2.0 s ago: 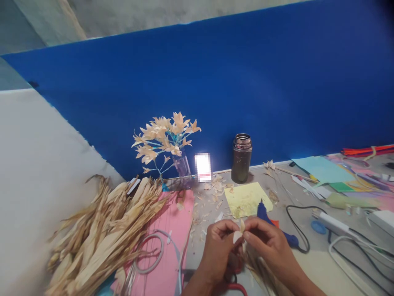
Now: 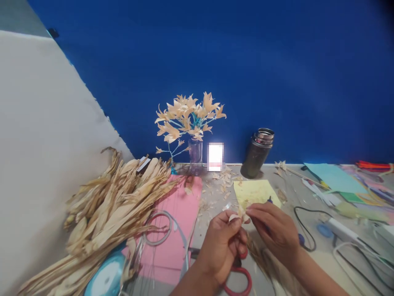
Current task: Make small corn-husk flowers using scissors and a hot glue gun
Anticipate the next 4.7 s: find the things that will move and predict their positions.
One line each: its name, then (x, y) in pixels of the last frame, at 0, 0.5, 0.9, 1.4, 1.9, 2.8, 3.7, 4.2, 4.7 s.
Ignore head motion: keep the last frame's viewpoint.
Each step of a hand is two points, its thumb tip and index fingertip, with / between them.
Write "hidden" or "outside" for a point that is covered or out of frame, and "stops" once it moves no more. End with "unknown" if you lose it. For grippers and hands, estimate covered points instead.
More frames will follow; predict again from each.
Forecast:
small corn-husk flower: (237, 216) (260, 238) (245, 222) (251, 224) (239, 186) (240, 182) (251, 190) stops
blue hot glue gun: (298, 238) (298, 238) (298, 238) (298, 238) (272, 216) (308, 207) (289, 211) (284, 210) (282, 208)
corn-husk petal: (245, 215) (262, 227) (252, 225) (255, 232) hidden hidden hidden hidden hidden
right hand: (255, 215)/(245, 216) (265, 232)/(257, 229) (258, 229)/(257, 239) (262, 231)/(259, 235) (276, 227)/(273, 217) (311, 209)/(293, 208) (289, 218)/(278, 225) (286, 219)/(274, 222) (285, 219)/(273, 217)

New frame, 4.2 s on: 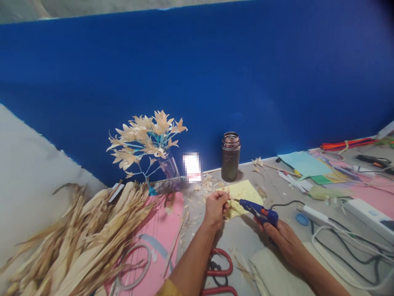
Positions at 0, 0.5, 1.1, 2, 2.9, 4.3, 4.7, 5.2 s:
small corn-husk flower: (230, 199) (228, 199) (226, 195) (243, 205) (256, 217) (253, 215) (246, 206) (250, 212)
left hand: (231, 192)/(227, 198) (229, 191)/(226, 198) (229, 190)/(225, 196) (244, 203)/(241, 203) (256, 215)/(249, 213) (254, 213)/(251, 210) (249, 206)/(244, 203) (253, 212)/(248, 209)
right hand: (262, 221)/(255, 225) (262, 221)/(254, 220) (259, 222)/(257, 217) (250, 203)/(254, 208) (264, 201)/(262, 205) (259, 209)/(257, 214) (255, 205)/(252, 210) (256, 204)/(254, 208)

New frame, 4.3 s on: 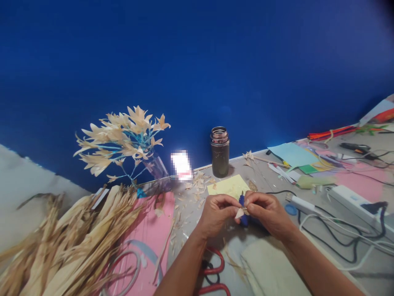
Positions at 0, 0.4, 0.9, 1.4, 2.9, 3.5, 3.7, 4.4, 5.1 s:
small corn-husk flower: (241, 212) (235, 204) (239, 210) (241, 212) (236, 203) (237, 202) stops
left hand: (243, 210)/(240, 208) (237, 204)/(233, 201) (242, 209)/(238, 206) (240, 210)/(236, 204) (240, 202)/(239, 206) (243, 202)/(239, 202) (239, 199)/(234, 200) (242, 203)/(240, 206) (238, 202)/(237, 203)
right hand: (247, 206)/(246, 210) (243, 202)/(241, 207) (245, 201)/(243, 204) (244, 205)/(245, 208) (241, 201)/(240, 206) (241, 198)/(240, 200) (243, 198)/(239, 194) (239, 201)/(241, 204) (244, 203)/(241, 202)

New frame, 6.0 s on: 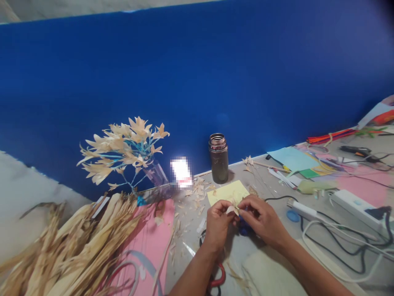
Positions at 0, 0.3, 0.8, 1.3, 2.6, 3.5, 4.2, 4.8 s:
small corn-husk flower: (234, 209) (235, 211) (234, 214) (234, 216) (240, 214) (238, 214) (241, 213) (242, 214)
left hand: (239, 211)/(234, 210) (241, 213)/(234, 210) (239, 214)/(234, 211) (239, 215)/(237, 215) (242, 218)/(239, 218) (235, 214)/(235, 216) (237, 216)/(238, 218) (234, 213)/(240, 217)
right hand: (241, 210)/(240, 213) (240, 211)/(240, 213) (241, 209)/(240, 216) (240, 212)/(240, 216) (242, 216)/(242, 216) (242, 208)/(241, 210) (243, 206)/(245, 214) (243, 205)/(249, 215)

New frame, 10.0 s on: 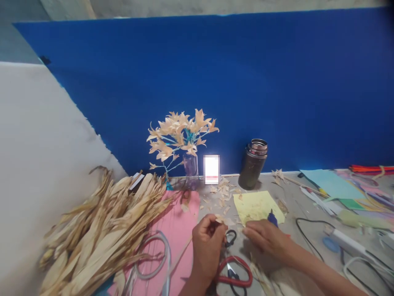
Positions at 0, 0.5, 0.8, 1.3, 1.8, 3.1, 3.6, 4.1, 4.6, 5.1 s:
small corn-husk flower: (219, 220) (217, 218) (216, 218) (219, 218) (232, 230) (245, 240) (244, 239) stops
corn-husk petal: hidden hidden (229, 189) (235, 197) (241, 231) (253, 246) (250, 246) (251, 244) stops
left hand: (226, 226)/(223, 228) (223, 224)/(219, 227) (223, 221)/(218, 225) (225, 222)/(223, 222) (238, 237)/(234, 236) (241, 242)/(247, 246) (239, 241)/(245, 242) (238, 240)/(240, 247) (241, 242)/(241, 247) (245, 246)/(242, 245)
right hand: (245, 227)/(255, 242) (232, 192)/(232, 187) (228, 195)/(228, 189) (234, 196)/(236, 205) (241, 228)/(241, 233) (250, 235)/(249, 239) (249, 238)/(248, 242) (249, 235)/(246, 239) (250, 234)/(251, 242) (253, 231)/(255, 240)

